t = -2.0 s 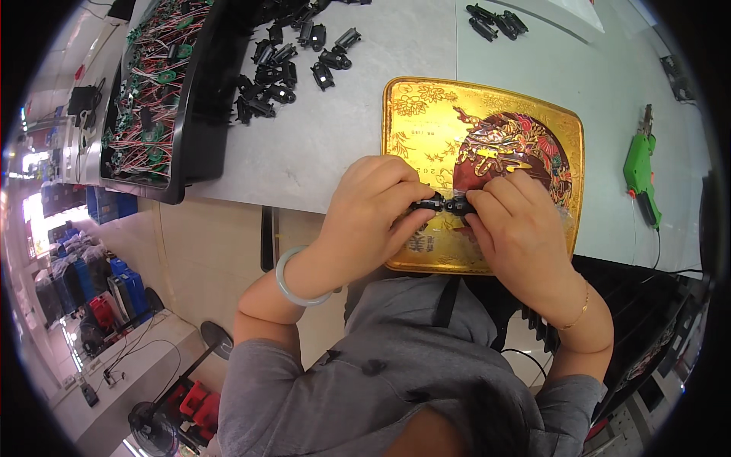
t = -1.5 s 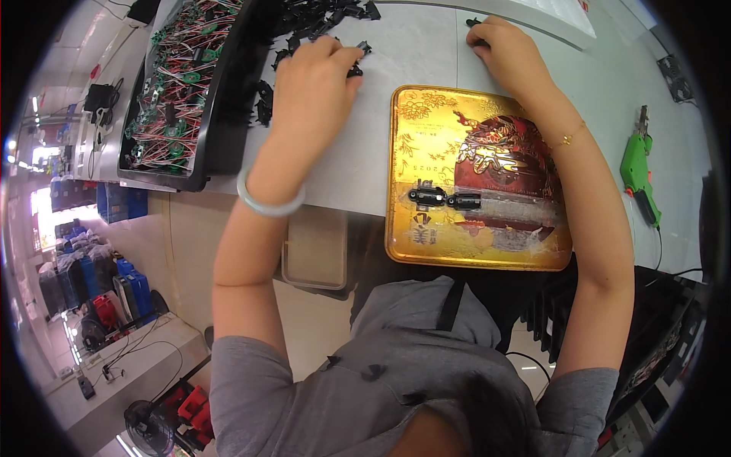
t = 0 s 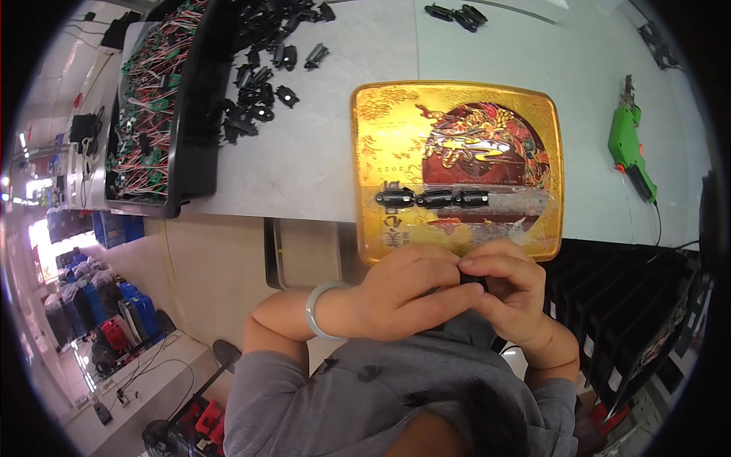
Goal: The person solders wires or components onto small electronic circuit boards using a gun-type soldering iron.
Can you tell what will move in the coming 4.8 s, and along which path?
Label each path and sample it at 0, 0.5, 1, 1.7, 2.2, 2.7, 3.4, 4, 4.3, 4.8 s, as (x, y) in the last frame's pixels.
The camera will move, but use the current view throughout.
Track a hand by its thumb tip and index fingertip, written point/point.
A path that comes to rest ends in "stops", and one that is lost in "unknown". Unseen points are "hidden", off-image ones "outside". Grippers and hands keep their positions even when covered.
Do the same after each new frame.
black plastic holder: (471, 278) (528, 137) (530, 141) (530, 141) (502, 178) (507, 164) (501, 194) (509, 196) stops
black plastic holder: hidden hidden hidden hidden hidden hidden hidden (494, 28) (555, 93) (551, 91)
left hand: (457, 300)/(474, 283) (432, 216)/(435, 184) (431, 212)/(433, 194) (431, 211)/(438, 193) (430, 212)/(435, 193) (456, 211)/(472, 187) (461, 208)/(473, 185) stops
right hand: (465, 296)/(466, 255) (529, 149)/(520, 130) (480, 209)/(482, 189) (498, 196)/(513, 162) (525, 185)/(526, 164) (521, 165)/(520, 148) (511, 208)/(511, 186) (496, 32)/(489, 20) (563, 85)/(555, 83) (555, 99)/(553, 88)

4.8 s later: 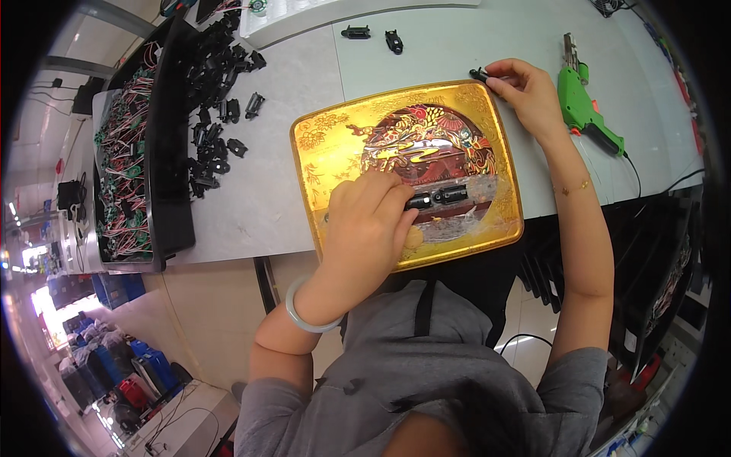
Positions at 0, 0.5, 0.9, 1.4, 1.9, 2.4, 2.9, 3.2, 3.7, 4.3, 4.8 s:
black plastic holder: (481, 75) (480, 191) stops
black plastic holder: (356, 32) (356, 32) (356, 32) (348, 48) (352, 250) (352, 254) (353, 252) (354, 252) (347, 254) stops
black plastic holder: (394, 41) (394, 41) (394, 41) (421, 48) (405, 244) (394, 246) (380, 247) (374, 247) (378, 248) stops
black plastic holder: (236, 147) (236, 147) (236, 147) (236, 147) (236, 147) (236, 147) (236, 147) (236, 147) (241, 150) (323, 190) (414, 238)
left hand: (408, 216)/(409, 195) (407, 218)/(407, 194) (361, 171)/(365, 138) (341, 49)/(344, 40) (349, 264)/(343, 245) (349, 267)/(345, 248) (351, 264)/(346, 246) (350, 265)/(348, 244) (239, 167)/(244, 149) (399, 293)/(401, 264) (385, 261)/(384, 237)
right hand: (488, 82)/(485, 72) (498, 193)/(492, 178) (502, 152)/(489, 134) (435, 50)/(422, 38) (427, 251)/(419, 233) (415, 253)/(406, 236) (404, 255)/(393, 238) (399, 257)/(387, 239) (405, 257)/(390, 235) (426, 292)/(412, 277) (439, 247)/(431, 234)

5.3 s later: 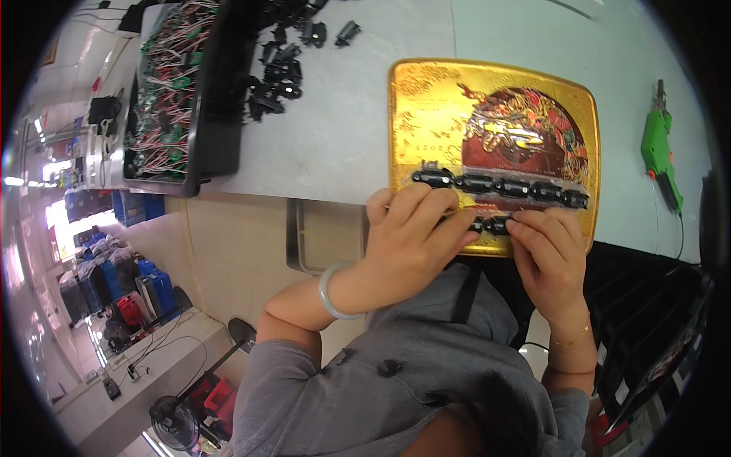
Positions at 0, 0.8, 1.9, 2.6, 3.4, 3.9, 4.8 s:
black plastic holder: (347, 33) (506, 286) (537, 228) stops
black plastic holder: hidden hidden (296, 94) (574, 256) (561, 232) (567, 233) (567, 233)
left hand: (463, 239)/(471, 214) (489, 287)/(530, 238) (298, 104)/(300, 88) (452, 270)/(474, 262) (410, 246)/(371, 209) (435, 260)/(406, 225) (528, 282)/(550, 252)
right hand: (518, 242)/(516, 227) (521, 304)/(516, 284) (563, 263)/(584, 233) (564, 275)/(576, 261) (567, 243)/(576, 228) (576, 227)/(575, 221) (597, 226)/(600, 219)

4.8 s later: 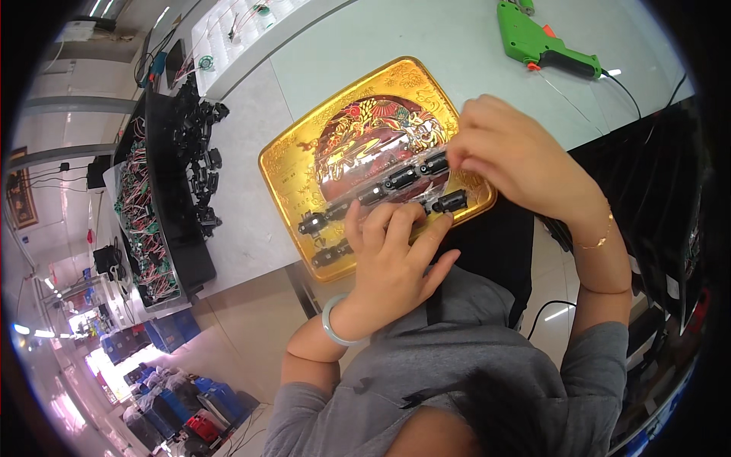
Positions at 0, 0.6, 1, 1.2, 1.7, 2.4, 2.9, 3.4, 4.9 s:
green soldering gun: (523, 35) (523, 35) (523, 35) (523, 35) (523, 35) (537, 30) (672, 127) (662, 150) (550, 195)
black plastic holder: (435, 165) (461, 107) stops
small green circuit board with wires: hidden hidden (231, 33) (231, 33) (231, 33) (231, 33) (233, 37) hidden (411, 272)
left hand: (447, 258)/(444, 222) (436, 212)/(439, 203) (282, 241)/(261, 225) (270, 244)/(260, 229) (290, 234)/(287, 222) (283, 132)/(286, 134) (242, 46)/(230, 40) (263, 29)/(254, 36) (435, 270)/(424, 245)
right hand: (469, 170)/(463, 162) (581, 184)/(584, 184) (558, 171)/(562, 158) (619, 147)/(639, 148) (595, 151)/(626, 146) (573, 68)/(555, 19) (622, 155)/(636, 92) (604, 200)/(613, 107) (450, 256)/(474, 159)

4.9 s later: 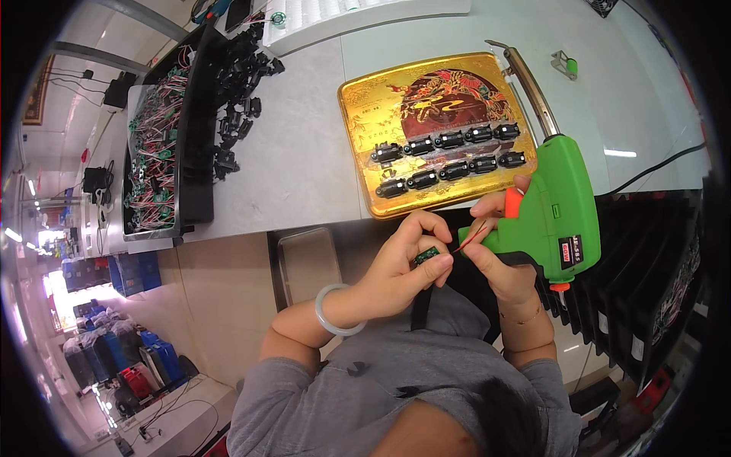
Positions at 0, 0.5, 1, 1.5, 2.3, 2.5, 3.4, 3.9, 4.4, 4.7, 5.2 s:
gold decorated tin lid: (437, 133) (437, 133) (437, 133) (443, 129) (432, 109) (435, 110) (423, 114) (416, 119) stops
green soldering gun: (560, 215) (556, 215) (560, 217) (581, 223) (597, 83) (621, 165) (580, 170) (577, 251) (574, 246) stops
small green circuit board with wires: (427, 256) (426, 259) (420, 255) hidden hidden hidden (400, 149) hidden hidden hidden hidden
left hand: (448, 259)/(443, 236) (453, 261)/(447, 254) (445, 262)/(436, 264) (342, 102)/(339, 108) (352, 133)/(348, 140) (388, 143)/(384, 142) (428, 154)/(425, 157) (442, 181)/(439, 179) stops
right hand: (463, 252)/(504, 175) (463, 250)/(503, 176) (462, 253)/(503, 177) (519, 233)/(564, 186) (566, 124)/(559, 67) (575, 203)/(576, 143) (539, 210)/(540, 157) (565, 291)/(537, 254) (568, 286)/(540, 260) (565, 284)/(538, 260) (565, 279)/(537, 268)

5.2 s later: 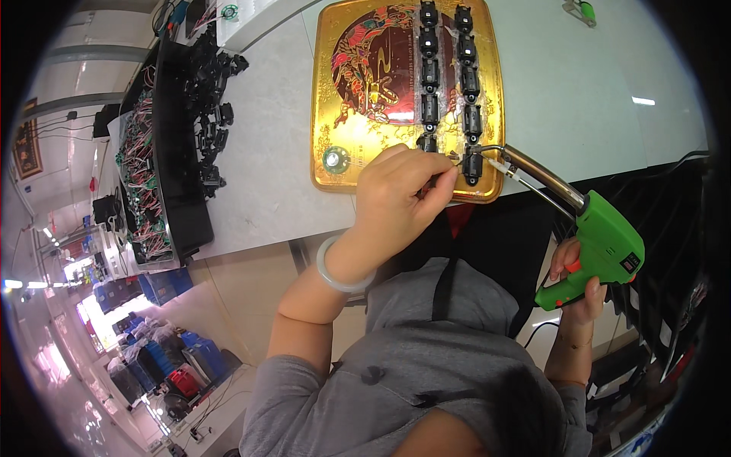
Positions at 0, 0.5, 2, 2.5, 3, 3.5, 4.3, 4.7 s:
gold decorated tin lid: (407, 99) (407, 99) (403, 97) (397, 92) (390, 96) stops
green soldering gun: (609, 241) (606, 242) (589, 170) (563, 187) (616, 224) (612, 230) (601, 215) (599, 215)
right hand: (600, 283)/(568, 260) (595, 280)/(567, 269) (590, 218)/(535, 160) (546, 237)/(505, 172) (600, 273)/(554, 206) (617, 277)/(569, 238) (613, 254)/(567, 238) (609, 256)/(565, 241)

